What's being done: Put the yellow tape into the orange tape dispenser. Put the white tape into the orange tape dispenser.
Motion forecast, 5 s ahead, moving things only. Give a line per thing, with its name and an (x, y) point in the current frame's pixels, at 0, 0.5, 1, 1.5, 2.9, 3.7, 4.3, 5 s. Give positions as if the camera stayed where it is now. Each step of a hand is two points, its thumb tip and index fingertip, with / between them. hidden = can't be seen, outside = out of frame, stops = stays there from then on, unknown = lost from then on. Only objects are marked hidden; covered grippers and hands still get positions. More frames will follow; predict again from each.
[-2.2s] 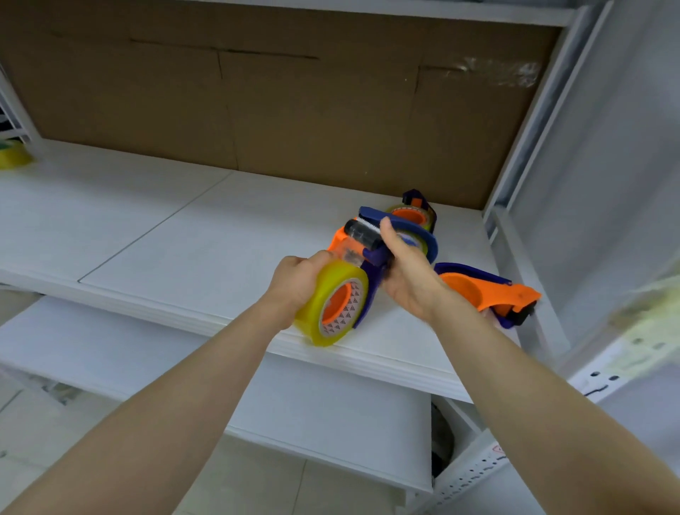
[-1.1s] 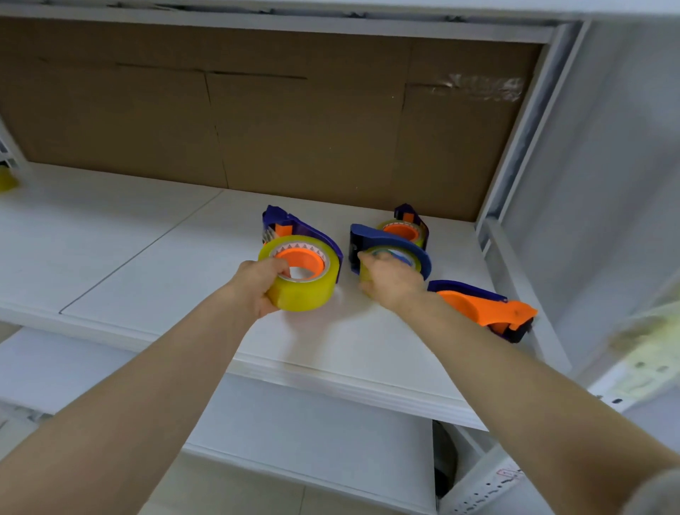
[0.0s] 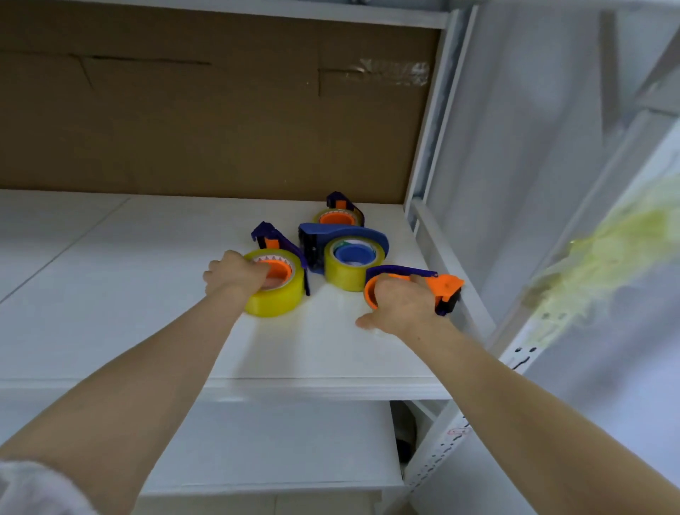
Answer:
orange and blue tape dispenser with yellow roll: (276, 273) (271, 258) (273, 222) stops
orange tape dispenser with blue guard: (416, 289) (369, 220) (348, 216) (276, 261) (226, 315) (233, 314) (251, 285) (263, 307)
white tape roll with green core: (353, 281) (332, 254) (330, 248) (270, 299) (250, 332) (265, 319) (330, 285) (300, 266)
left hand: (263, 260)/(237, 263) (280, 285)/(251, 259) (268, 251)/(259, 235) (244, 240)/(247, 244) (252, 336)/(260, 314) (241, 313)/(247, 302) (237, 263)/(232, 259) (252, 296)/(254, 272)
right hand: (360, 316)/(379, 295) (346, 252)/(339, 252) (343, 258)/(342, 254) (290, 310)/(285, 295) (252, 315)/(252, 308) (268, 308)/(266, 306) (356, 272)/(351, 261) (329, 258)/(318, 244)

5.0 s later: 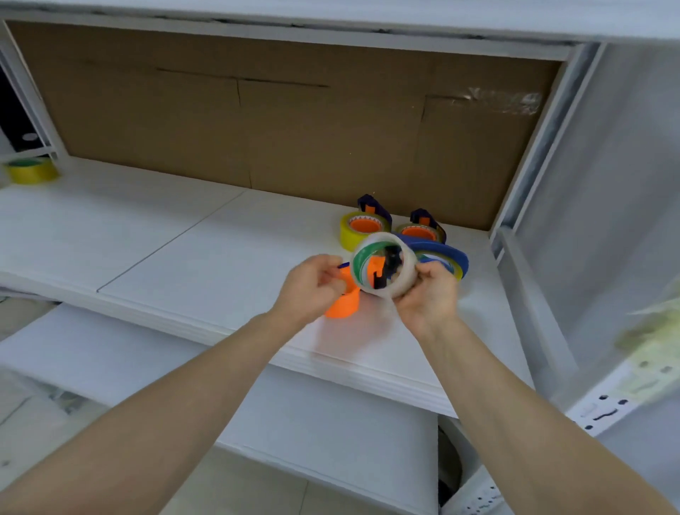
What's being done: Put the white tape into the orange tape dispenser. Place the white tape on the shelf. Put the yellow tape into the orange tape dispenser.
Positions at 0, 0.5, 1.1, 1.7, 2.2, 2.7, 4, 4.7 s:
white tape roll with green core: (384, 265) (210, 238) outside outside outside outside hidden hidden
yellow tape roll with green core: (32, 170) (32, 170) (32, 170) (32, 170) (31, 170) (36, 156) (218, 282) (435, 260)
left hand: (337, 284)/(341, 264) (164, 242)/(154, 215) outside outside outside outside (194, 256)/(185, 259) (426, 246)/(427, 250)
right hand: (411, 263)/(403, 249) (205, 224)/(207, 217) outside outside (8, 158)/(12, 151) (4, 146)/(8, 150) (199, 280)/(200, 271) (433, 256)/(419, 236)

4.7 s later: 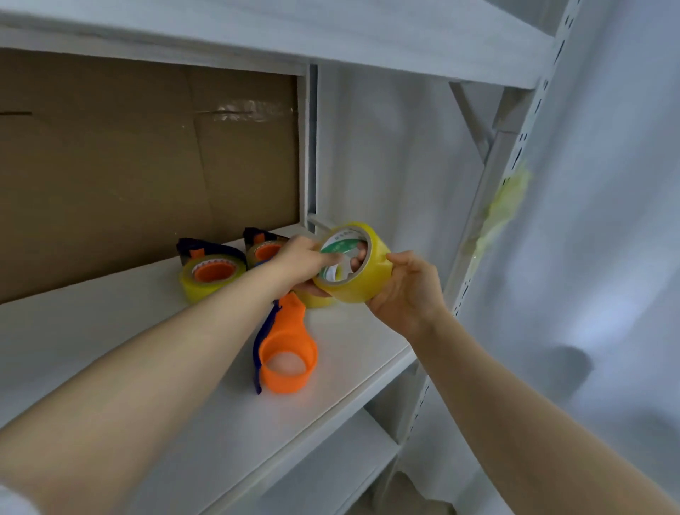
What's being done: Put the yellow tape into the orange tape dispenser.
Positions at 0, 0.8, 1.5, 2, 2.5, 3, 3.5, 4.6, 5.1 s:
orange tape dispenser with blue guard: (285, 346) (285, 346) (277, 335) (276, 322) (287, 329) (302, 330) (304, 330) (308, 308) (303, 307)
yellow tape roll with green core: (352, 262) (322, 285) (322, 303) (325, 300) (320, 295) (310, 311) (310, 331) (310, 329) (304, 327)
left hand: (344, 255)/(340, 258) (292, 314)/(284, 307) (319, 356)/(305, 343) (306, 345)/(278, 312) (273, 301)/(253, 308) (303, 297)/(297, 300) (328, 328)/(315, 311) (319, 321)/(336, 312) (323, 328)/(323, 307)
right hand: (385, 257)/(359, 248) (344, 275)/(333, 266) (338, 272)/(328, 275) (341, 286)/(331, 279) (336, 278)/(320, 274) (328, 290)/(312, 286) (336, 319)/(317, 308) (332, 335)/(315, 310) (330, 334)/(314, 309)

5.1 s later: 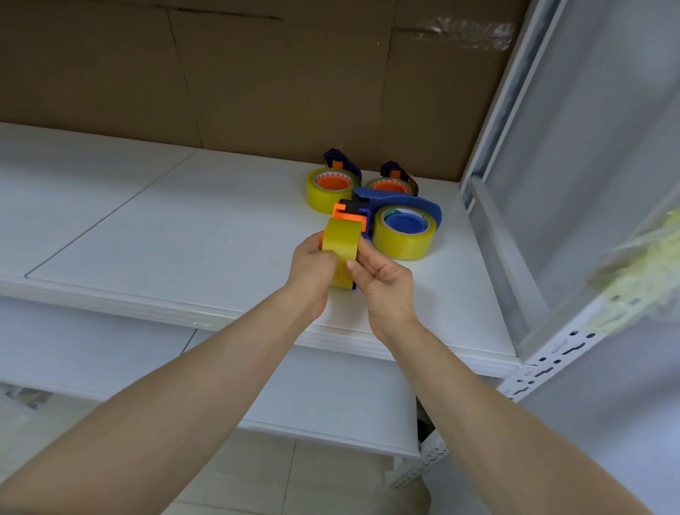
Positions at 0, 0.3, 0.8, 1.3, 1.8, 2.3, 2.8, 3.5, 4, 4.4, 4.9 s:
orange tape dispenser with blue guard: (346, 231) (343, 232) (338, 234) (327, 242) (342, 268) (340, 273) (342, 274) (333, 276) (333, 280) (330, 280) (339, 268)
yellow tape roll with green core: (341, 252) (342, 250) (341, 251) (337, 252) (334, 259) (333, 264) (329, 267) (317, 277) (313, 277) (309, 276) (320, 276)
left hand: (341, 255)/(352, 237) (345, 252)/(359, 234) (343, 267)/(357, 233) (341, 263)/(349, 232) (340, 231)/(347, 234) (343, 234)/(341, 252) (333, 226)/(331, 243) (334, 224)/(318, 256) (323, 235)/(318, 250) (320, 234)/(312, 245) (317, 241)/(315, 263)
right hand: (347, 266)/(354, 240) (352, 262)/(357, 234) (347, 247)/(346, 243) (340, 237)/(342, 232) (354, 211)/(345, 205) (357, 207)/(354, 202) (366, 216)/(363, 212) (385, 191)/(377, 193) (364, 225)/(373, 228) (365, 228)/(372, 230) (367, 225)/(372, 239)

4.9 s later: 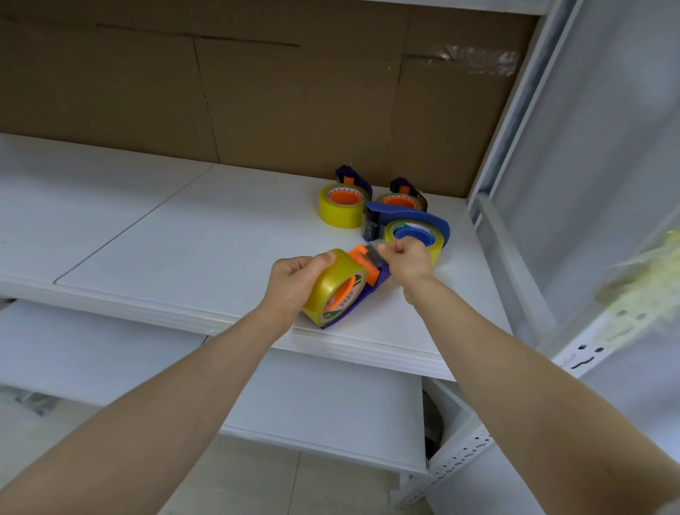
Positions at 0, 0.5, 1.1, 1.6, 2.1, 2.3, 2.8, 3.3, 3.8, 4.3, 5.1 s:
yellow tape roll with green core: (335, 288) (322, 296) (328, 296) (331, 298) (331, 298) (332, 300) (336, 299) (338, 301) (332, 303) (317, 311) (325, 301)
left hand: (333, 254)/(330, 275) (342, 258)/(346, 274) (341, 238)/(336, 270) (346, 252)/(343, 282) (351, 249)/(343, 274) (364, 254)/(348, 278) (375, 261)/(350, 276) (376, 264)/(350, 278) (370, 271)/(346, 279) (364, 269)/(352, 264) (343, 272)/(345, 274)
right hand: (380, 240)/(385, 253) (367, 221)/(371, 228) (366, 239)/(378, 241) (362, 239)/(375, 247) (353, 231)/(366, 233) (358, 225)/(368, 237) (365, 255)/(370, 242) (372, 254)/(382, 243) (373, 256)/(378, 232) (346, 253)/(359, 218) (364, 220)/(368, 228)

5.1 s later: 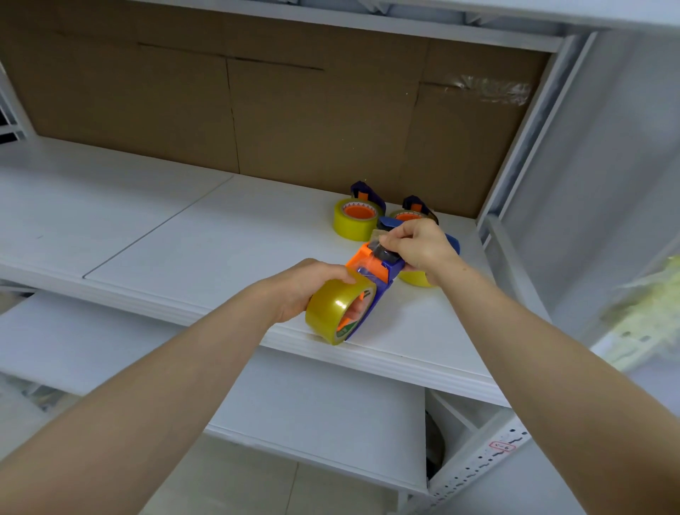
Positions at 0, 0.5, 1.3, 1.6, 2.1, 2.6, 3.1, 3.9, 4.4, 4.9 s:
orange tape dispenser with blue guard: (364, 280) (373, 271) (375, 265) (374, 265) (371, 274) (363, 275) (367, 272) (369, 274) (358, 258) (364, 275)
yellow tape roll with green core: (340, 308) (352, 295) (357, 294) (356, 292) (352, 303) (345, 305) (348, 302) (353, 301) (353, 276) (363, 293)
left hand: (358, 281)/(360, 284) (372, 274)/(369, 275) (376, 258)/(375, 279) (371, 263)/(374, 276) (362, 269)/(362, 282) (352, 261)/(350, 292) (355, 259)/(354, 286) (358, 256)/(356, 284) (335, 238)/(344, 255) (363, 281)/(343, 280)
right hand: (379, 234)/(383, 241) (398, 213)/(399, 219) (408, 206)/(413, 212) (402, 204)/(409, 206) (412, 206)/(416, 213) (398, 260)/(393, 256) (378, 217)/(378, 231) (383, 228)/(388, 236) (368, 256)/(369, 271) (375, 270)/(386, 288)

